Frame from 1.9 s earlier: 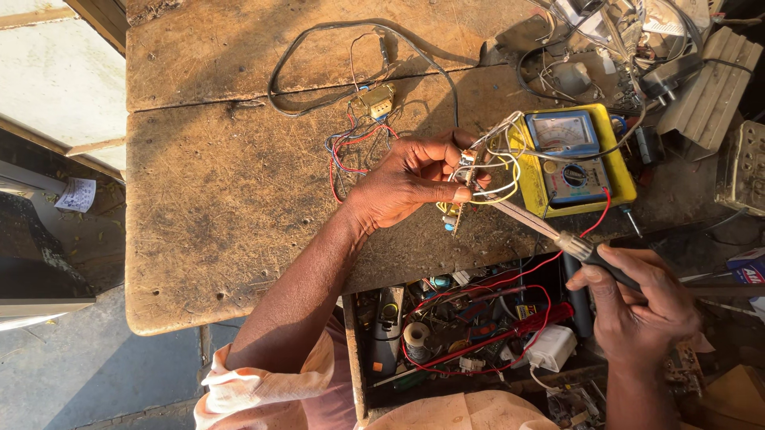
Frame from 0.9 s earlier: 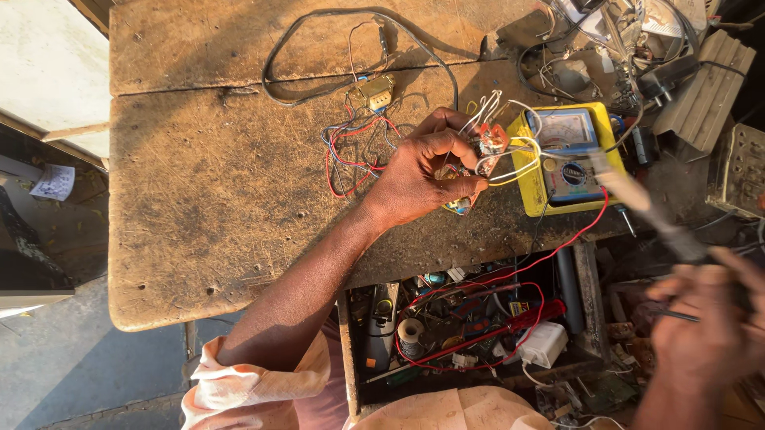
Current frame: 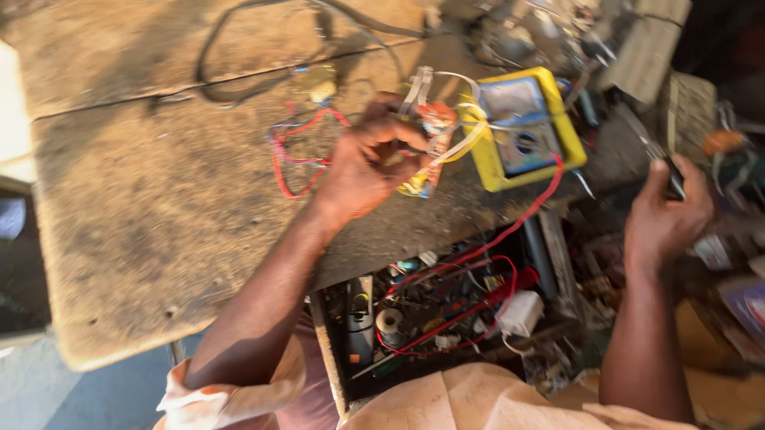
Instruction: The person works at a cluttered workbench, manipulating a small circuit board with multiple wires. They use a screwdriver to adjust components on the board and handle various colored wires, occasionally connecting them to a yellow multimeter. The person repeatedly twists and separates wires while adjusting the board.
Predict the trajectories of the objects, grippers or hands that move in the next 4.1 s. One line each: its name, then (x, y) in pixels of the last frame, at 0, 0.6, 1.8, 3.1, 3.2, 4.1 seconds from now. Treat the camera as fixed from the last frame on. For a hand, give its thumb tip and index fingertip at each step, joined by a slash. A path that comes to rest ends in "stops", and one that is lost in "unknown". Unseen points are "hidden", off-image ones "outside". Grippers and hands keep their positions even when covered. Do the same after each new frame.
black-handled soldering iron: (655, 153) (630, 147) stops
left hand: (428, 163)/(427, 148) (435, 159)/(428, 145) (424, 142)/(430, 130) (426, 138)/(426, 128) (424, 141)/(424, 128) (419, 137)/(425, 128)
right hand: (657, 171)/(671, 160) (429, 196)/(448, 161) (421, 189)/(433, 155) (414, 186)/(428, 152) stops

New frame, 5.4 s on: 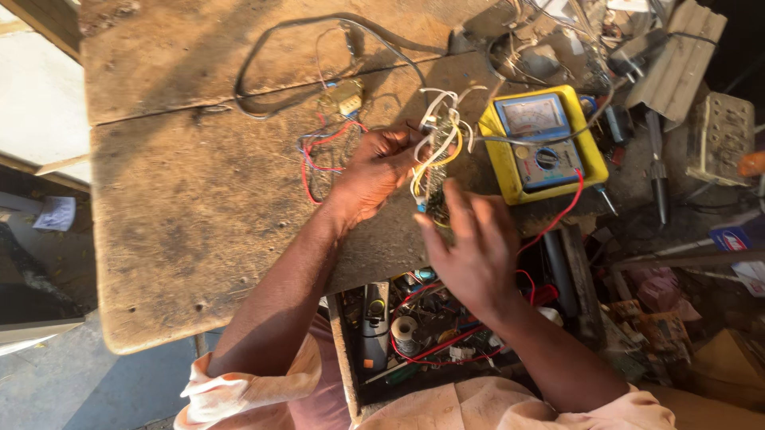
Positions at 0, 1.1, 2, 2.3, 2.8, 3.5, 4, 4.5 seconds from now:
small circuit board with white and yellow wires: (436, 165) (448, 161) (449, 158) (449, 159) (446, 157) (402, 140) (396, 133) (420, 120)
black-handled soldering iron: (659, 171) (725, 193) (550, 207) (548, 206) (541, 209) (721, 198) (655, 160) (652, 161)
left hand: (429, 148)/(435, 151) (434, 147)/(444, 143) (440, 146)/(450, 147) (440, 147)/(449, 149) (438, 141)/(443, 151) (377, 122)/(374, 127) (379, 109)/(375, 110) (387, 105)/(393, 95)
right hand: (422, 214)/(453, 179) (744, 240)/(737, 228) (584, 225)/(581, 215) (581, 225)/(581, 213) (568, 227)/(574, 215) (748, 213)/(757, 203) (664, 182)/(682, 172) (402, 163)/(424, 129)

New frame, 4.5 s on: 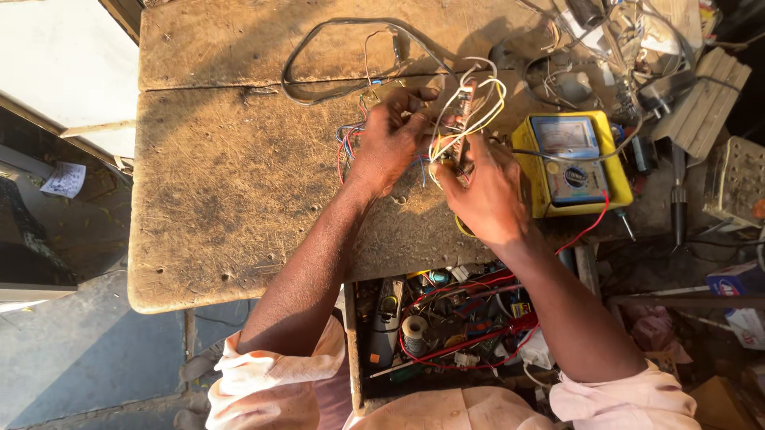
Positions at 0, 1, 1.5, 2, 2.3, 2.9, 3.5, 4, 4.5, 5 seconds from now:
small circuit board with white and yellow wires: (460, 125) (497, 60) (491, 88) stops
red, blue and white wire bundle: (349, 143) (418, 160) (429, 157) (434, 160) (443, 161) (445, 162) (445, 162) (450, 164) stops
left hand: (429, 108)/(436, 100) (423, 106)/(428, 110) (439, 133)/(445, 133) (445, 132)/(453, 134) (451, 147)/(459, 137) (450, 145)/(457, 141) (449, 150)/(467, 137) (449, 151)/(465, 143) (455, 148)/(467, 143) (459, 151)/(463, 144)
right hand: (437, 165)/(462, 135) (519, 66)/(527, 41) (446, 147)/(451, 129) (461, 145)/(461, 136) (461, 149)/(465, 139) (460, 153)/(461, 147) (471, 152)/(473, 142) (471, 153)/(473, 143) (472, 154)/(478, 142) (471, 163)/(489, 138)

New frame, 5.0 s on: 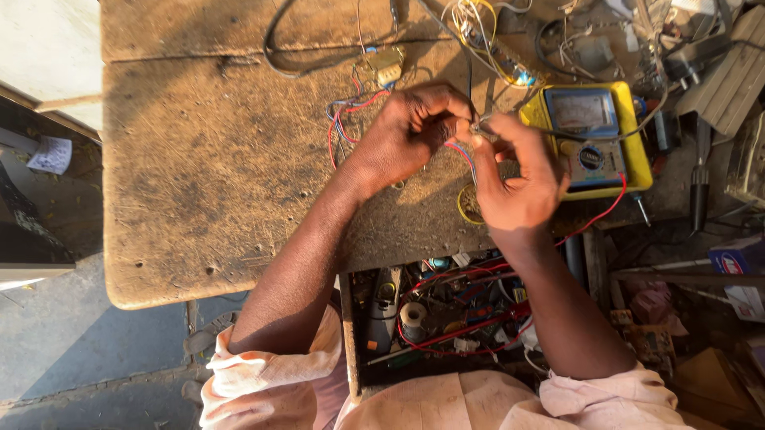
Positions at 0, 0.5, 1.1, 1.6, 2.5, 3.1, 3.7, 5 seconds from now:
small round yellow flux tin: (471, 204) (481, 205) (506, 208) (500, 192) (490, 210) stops
red, blue and white wire bundle: (454, 147) (473, 180) (479, 189) (480, 180) (416, 142) (439, 147) (319, 120) (324, 122)
short red wire: hidden hidden hidden hidden (359, 156) (359, 156) (359, 156) (379, 180)
grey power cable: (594, 139) (557, 142) stops
left hand: (463, 129)/(469, 123) (477, 172)/(480, 164) (479, 188)/(484, 177) (479, 189)/(483, 180) (377, 97)/(383, 98) (380, 102)/(380, 96) (284, 50)/(286, 50) (310, 55)/(314, 55)
right hand: (477, 143)/(498, 115) (475, 233)/(508, 188) (490, 232)/(522, 189) (485, 214)/(518, 167) (463, 190)/(483, 158) (532, 86)/(532, 73) (398, 74)/(404, 58) (371, 164)/(354, 155)

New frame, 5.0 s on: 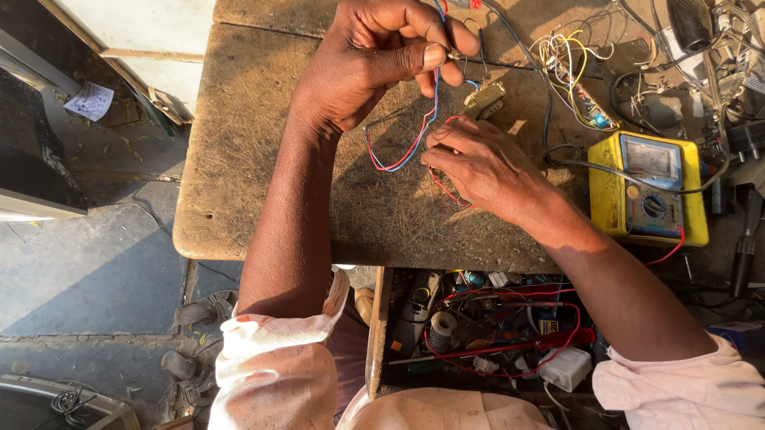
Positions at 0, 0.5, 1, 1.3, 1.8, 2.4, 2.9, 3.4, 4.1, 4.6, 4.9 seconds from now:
red, blue and white wire bundle: (430, 117) (434, 118) (442, 165) (467, 193) (480, 182) (471, 183) (481, 176) (473, 173) stops
short red wire: (445, 185) (506, 184) (607, 93) stops
left hand: (440, 53)/(443, 54) (446, 58)/(449, 53) (464, 146)/(465, 148) (471, 199)/(470, 197) (480, 194)/(476, 191) (475, 187)/(476, 180) (462, 192)/(469, 190) (449, 183)/(455, 181) (447, 184)/(451, 180) (438, 181)/(444, 178) (435, 182)/(443, 178)
right hand: (441, 168)/(428, 157) (532, 139)/(518, 133) (641, 84)/(661, 45) (515, 212)/(528, 164) (554, 194)/(571, 144) (488, 205)/(483, 190) (477, 212)/(475, 196) (478, 211)/(476, 191) (482, 214)/(464, 190) stops

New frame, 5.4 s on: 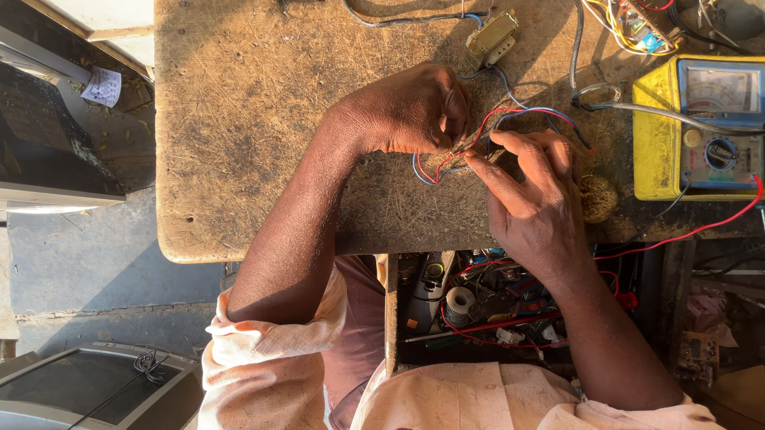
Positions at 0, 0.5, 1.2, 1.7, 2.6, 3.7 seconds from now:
left hand: (444, 146)/(454, 141) (442, 145)/(452, 138) (446, 144)/(451, 141) (445, 143)/(449, 138) (433, 154)/(435, 147) (450, 148)/(446, 137)
right hand: (497, 184)/(473, 159) (495, 184)/(471, 161) (496, 182)/(469, 155) (496, 182)/(468, 158) (662, 269)/(730, 280) outside

